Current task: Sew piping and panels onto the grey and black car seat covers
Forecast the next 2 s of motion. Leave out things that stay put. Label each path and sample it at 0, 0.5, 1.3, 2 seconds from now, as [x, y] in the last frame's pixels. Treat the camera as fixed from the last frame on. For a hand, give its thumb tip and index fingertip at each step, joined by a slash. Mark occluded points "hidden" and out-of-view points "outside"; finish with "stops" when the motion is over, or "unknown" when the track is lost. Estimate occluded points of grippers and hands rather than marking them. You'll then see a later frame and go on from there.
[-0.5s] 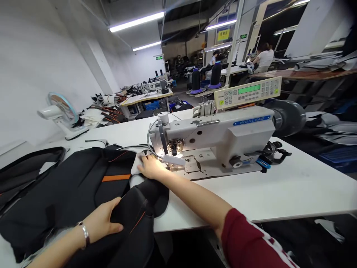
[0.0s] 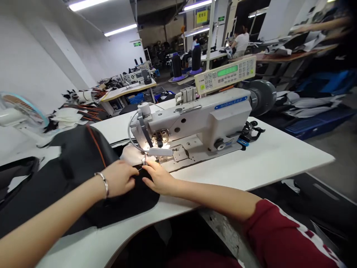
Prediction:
black and grey car seat cover with orange piping: [81, 175] [100, 170] [109, 169] [114, 164]
left hand: [133, 179]/[135, 179] [143, 184]/[145, 186] [152, 183]/[159, 183] [154, 170]/[161, 169]
right hand: [143, 178]/[142, 167] [135, 206]/[136, 188] [151, 200]/[153, 203] [156, 185]/[156, 187]

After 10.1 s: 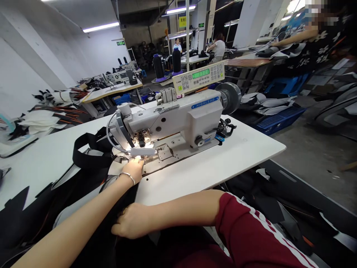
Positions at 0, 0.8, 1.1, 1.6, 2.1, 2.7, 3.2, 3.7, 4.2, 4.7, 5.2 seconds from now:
black and grey car seat cover with orange piping: [70, 203] [85, 238] [96, 245] [100, 238] [96, 256] [100, 232] [102, 219] [101, 218] [101, 217] [99, 223] [102, 215]
left hand: [137, 171]/[142, 165] [133, 179]/[142, 166] [138, 177]/[143, 168] [138, 176]/[143, 164] [137, 192]/[144, 175] [138, 185]/[144, 172] [139, 179]/[144, 167] [135, 180]/[142, 172] [136, 175]/[142, 169] [134, 179]/[141, 178] [132, 177]/[136, 178]
right hand: [118, 231]/[120, 232] [126, 227]/[125, 231] [139, 222]/[138, 225] [135, 226]/[135, 227] [144, 213]/[146, 218] [144, 201]/[146, 204] [144, 188]/[145, 191] [144, 184]/[145, 186] [140, 190]/[142, 192] [142, 185]/[143, 181] [140, 181]/[140, 180]

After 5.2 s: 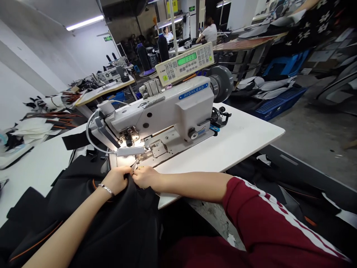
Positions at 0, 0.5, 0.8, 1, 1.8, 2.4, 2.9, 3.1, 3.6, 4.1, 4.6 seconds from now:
black and grey car seat cover with orange piping: [95, 220] [96, 219] [93, 225] [92, 225] [90, 206] [88, 199] [85, 210] [89, 219] [85, 208] [83, 204] [81, 212]
left hand: [124, 178]/[129, 179] [124, 178]/[128, 179] [127, 180]/[133, 168] [125, 180]/[133, 171] [132, 176]/[140, 171] [132, 169]/[139, 163] [130, 167]/[128, 163] [120, 183]/[120, 181] [131, 181]/[135, 181] [132, 176]/[137, 176] [125, 186]/[132, 178]
right hand: [134, 181]/[135, 180] [133, 186]/[131, 180] [135, 184]/[134, 184] [138, 187]/[139, 188] [139, 181]/[140, 183] [141, 179]/[140, 180] [135, 182]/[141, 186] [141, 193]/[144, 189] [145, 188]/[143, 185] [136, 180]/[149, 183] [149, 172]/[143, 169]

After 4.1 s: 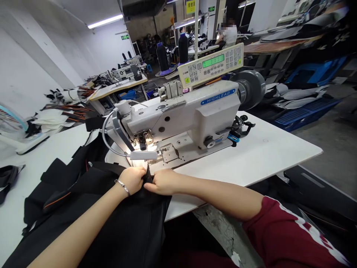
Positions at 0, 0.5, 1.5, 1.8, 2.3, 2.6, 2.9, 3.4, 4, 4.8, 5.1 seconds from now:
black and grey car seat cover with orange piping: [92, 205] [89, 214] [90, 207] [88, 206] [90, 210] [89, 211] [87, 207] [88, 202] [93, 190] [94, 186] [94, 184]
left hand: [141, 179]/[145, 180] [134, 191]/[142, 182] [140, 190]/[146, 180] [131, 185]/[141, 184] [145, 191]/[148, 182] [145, 189]/[149, 181] [142, 186]/[148, 181] [148, 185]/[150, 177] [143, 176]/[149, 170] stops
right hand: [145, 185]/[158, 189] [159, 178]/[153, 173] [152, 176]/[153, 177] [152, 177]/[151, 175] [153, 176]/[146, 174] [154, 176]/[149, 174] [155, 173]/[154, 171] unknown

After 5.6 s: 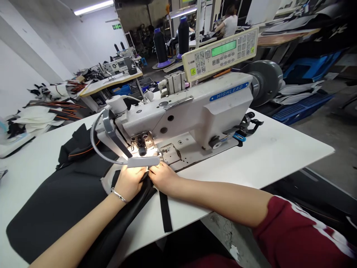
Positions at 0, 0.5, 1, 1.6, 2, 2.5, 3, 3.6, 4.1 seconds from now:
black and grey car seat cover with orange piping: [78, 194] [83, 198] [85, 186] [82, 178] [85, 171] [86, 170] [86, 173] stops
left hand: [140, 177]/[148, 171] [143, 168]/[142, 171] [140, 166]/[139, 163] [141, 175]/[148, 172] [139, 173]/[147, 172] [131, 181]/[141, 171] [141, 175]/[144, 174] [145, 171]/[148, 172] [141, 179]/[150, 173]
right hand: [151, 178]/[151, 176] [151, 181]/[149, 178] [150, 180]/[149, 177] [149, 185]/[148, 181] [147, 187]/[146, 180] [140, 194]/[141, 177] [137, 197]/[139, 182] [136, 206]/[138, 182] [156, 174]/[148, 172]

